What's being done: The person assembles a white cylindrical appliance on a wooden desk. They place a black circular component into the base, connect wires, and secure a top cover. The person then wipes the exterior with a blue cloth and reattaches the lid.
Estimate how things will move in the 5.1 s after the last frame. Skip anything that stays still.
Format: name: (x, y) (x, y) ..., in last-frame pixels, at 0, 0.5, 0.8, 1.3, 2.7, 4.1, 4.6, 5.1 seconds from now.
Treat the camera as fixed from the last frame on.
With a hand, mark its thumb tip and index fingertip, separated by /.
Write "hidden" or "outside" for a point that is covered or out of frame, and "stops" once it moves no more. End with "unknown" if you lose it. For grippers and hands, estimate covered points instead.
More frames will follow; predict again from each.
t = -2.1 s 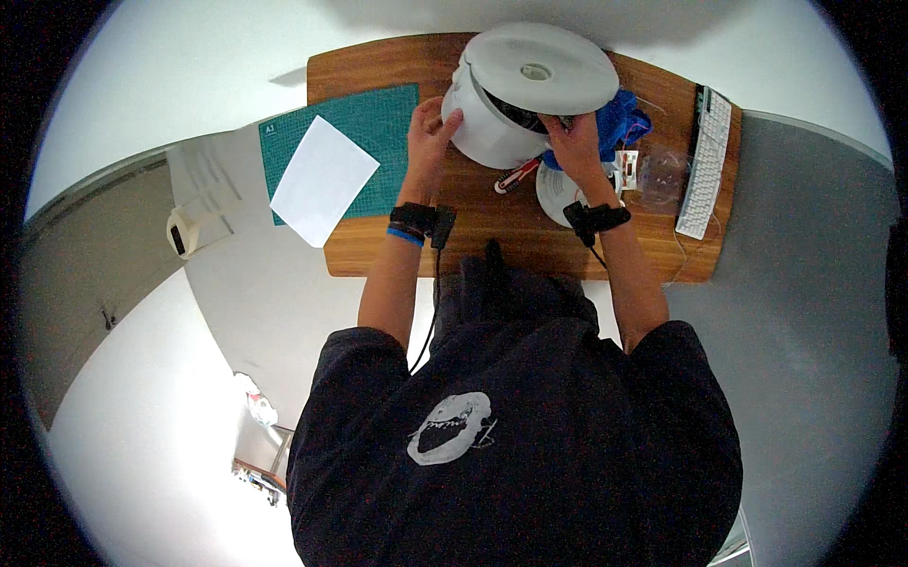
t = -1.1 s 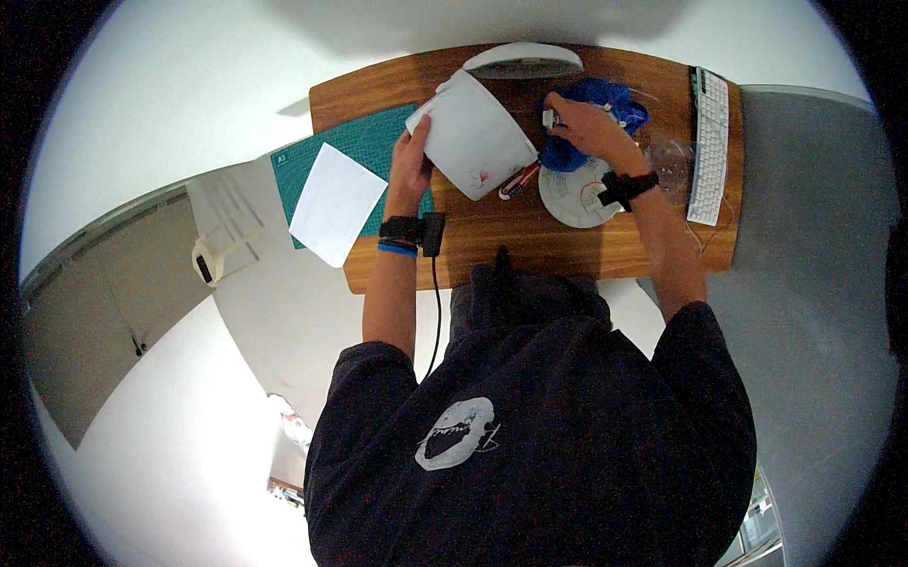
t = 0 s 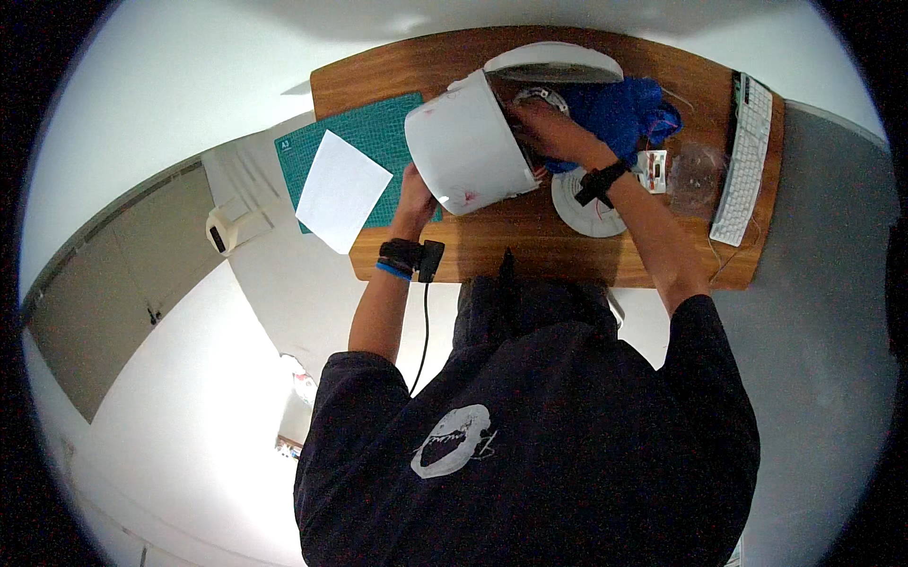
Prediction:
white rice cooker body with hinged lid: (470, 143) (480, 147) (482, 151) (485, 150) (474, 157) (480, 137) (486, 158) (491, 156)
left hand: (440, 158)/(446, 146) (469, 174)/(465, 148) (462, 175)/(465, 162) (454, 164)/(466, 158) (450, 171)/(450, 161) (444, 153)/(423, 152) (460, 182)/(435, 182) (446, 181)/(431, 184)

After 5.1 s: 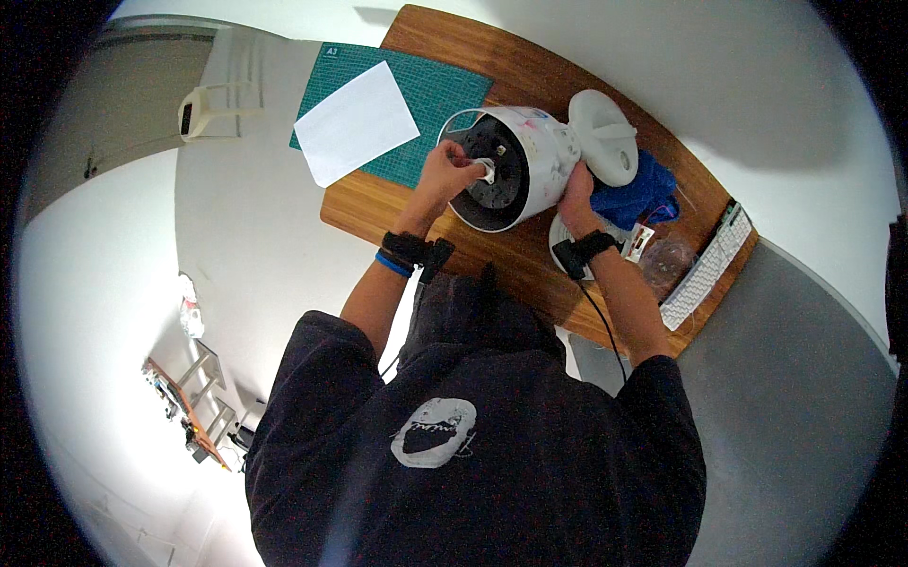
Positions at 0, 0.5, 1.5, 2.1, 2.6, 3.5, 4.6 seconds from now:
white rice cooker body with hinged lid: (511, 166) (511, 168) (513, 146) (545, 142) (536, 119) (517, 131) (511, 163)
small white socket piece with wires: (485, 169) (476, 174) (465, 156) (486, 132) (509, 125) (503, 125) (493, 130)
left hand: (479, 164)/(463, 160) (476, 176)/(471, 168) (458, 157)/(444, 141) (483, 135)/(470, 121) (511, 134)/(494, 117) (504, 129)/(491, 118) (474, 148)/(478, 123)
right hand: (580, 151)/(565, 145) (577, 154)/(566, 150) (584, 126)/(561, 112) (594, 151)/(612, 105) (596, 142)/(596, 107) (552, 157)/(578, 129) (515, 152)/(513, 141)

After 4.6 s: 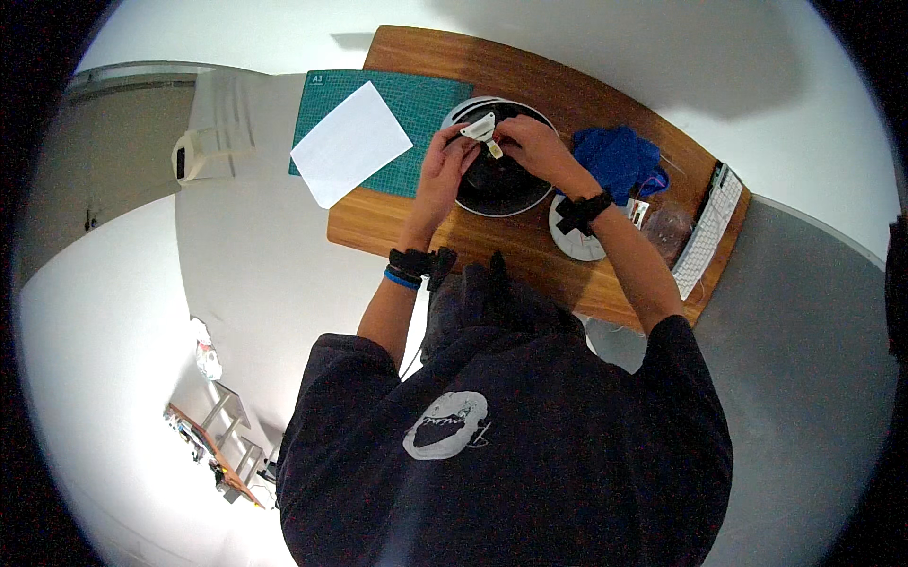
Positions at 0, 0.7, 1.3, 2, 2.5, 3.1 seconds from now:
small white socket piece with wires: (480, 129) (480, 113) (480, 119) (467, 123) (461, 121) (452, 127)
left hand: (464, 147)/(465, 125) (486, 149)/(478, 126) (480, 145)/(483, 125) (489, 138)/(476, 125) (483, 141)/(471, 132) (482, 143)/(465, 129)
right hand: (503, 147)/(500, 137) (501, 141)/(498, 131) (495, 140)/(492, 132) (536, 138)/(540, 112) (544, 147)/(542, 127) (537, 154)/(539, 128)

